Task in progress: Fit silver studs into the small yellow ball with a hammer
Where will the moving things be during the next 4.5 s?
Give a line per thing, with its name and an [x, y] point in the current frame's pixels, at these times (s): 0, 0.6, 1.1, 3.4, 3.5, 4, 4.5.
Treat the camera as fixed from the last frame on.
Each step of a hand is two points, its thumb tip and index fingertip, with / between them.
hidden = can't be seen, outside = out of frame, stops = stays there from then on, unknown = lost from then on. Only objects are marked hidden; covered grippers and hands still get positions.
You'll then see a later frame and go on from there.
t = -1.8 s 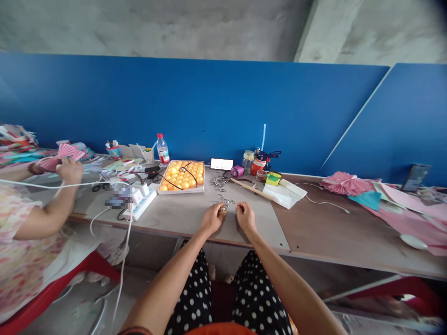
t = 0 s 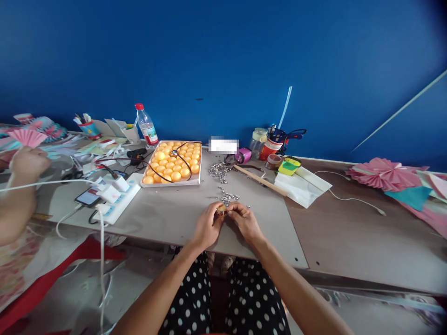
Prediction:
right hand: [229, 212]/[228, 212] [228, 213]/[223, 213] [228, 213]/[225, 211] [227, 202]/[222, 203] [225, 205]/[221, 206] [229, 205]/[225, 200] [269, 189]/[271, 177]

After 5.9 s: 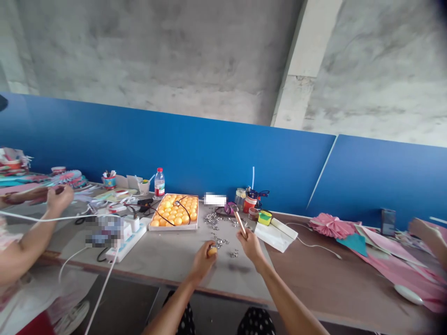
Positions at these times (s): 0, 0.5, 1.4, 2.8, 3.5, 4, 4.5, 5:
small yellow ball: [212, 251] [212, 250] [212, 249] [211, 251] [210, 250] [205, 245] stops
wooden-handled hammer: [244, 232] [254, 242] [241, 272] [234, 274] [229, 266] [240, 273] [235, 271] [234, 269]
right hand: [238, 235]/[239, 238] [247, 237]/[247, 240] [237, 268]/[232, 267] [230, 269]/[226, 269] [229, 269]/[226, 270] [233, 265]/[228, 266] [231, 266]/[227, 269] [230, 268]/[226, 270]

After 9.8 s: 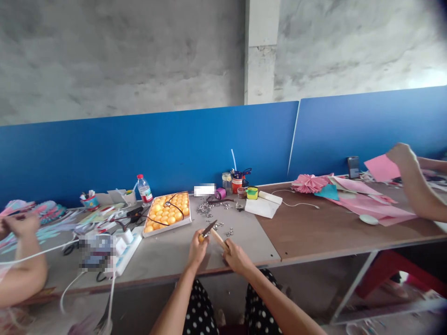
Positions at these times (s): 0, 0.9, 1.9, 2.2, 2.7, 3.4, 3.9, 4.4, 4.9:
left hand: [209, 236]/[207, 232] [202, 232]/[199, 230] [200, 231]/[196, 227] [198, 230]/[197, 232] [200, 231]/[202, 232] [200, 231]/[200, 231] [205, 234]/[203, 230] stops

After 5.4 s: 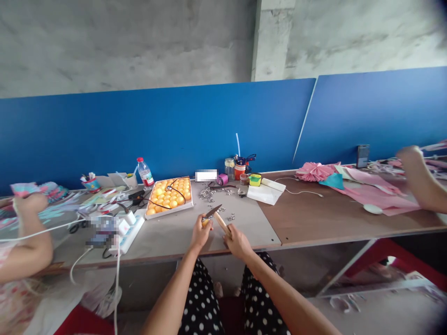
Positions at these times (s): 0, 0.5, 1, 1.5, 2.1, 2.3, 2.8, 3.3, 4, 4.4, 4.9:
wooden-handled hammer: [230, 234] [232, 234] [229, 235] [231, 234] [230, 234] [231, 234] [232, 233] [246, 210] [246, 218] stops
small bunch of silver studs: [231, 217] [231, 217] [231, 217] [231, 217] [231, 217] [231, 217] [231, 217] [231, 217] [227, 220] [224, 213] [219, 213]
right hand: [226, 237]/[227, 235] [228, 234]/[229, 233] [226, 237]/[227, 235] [227, 236]/[229, 234] [227, 237]/[229, 236] [227, 236]/[228, 235] [227, 236]/[229, 234] [246, 213]/[246, 213] [225, 222]/[230, 212] [222, 224]/[228, 211] [214, 221]/[224, 206]

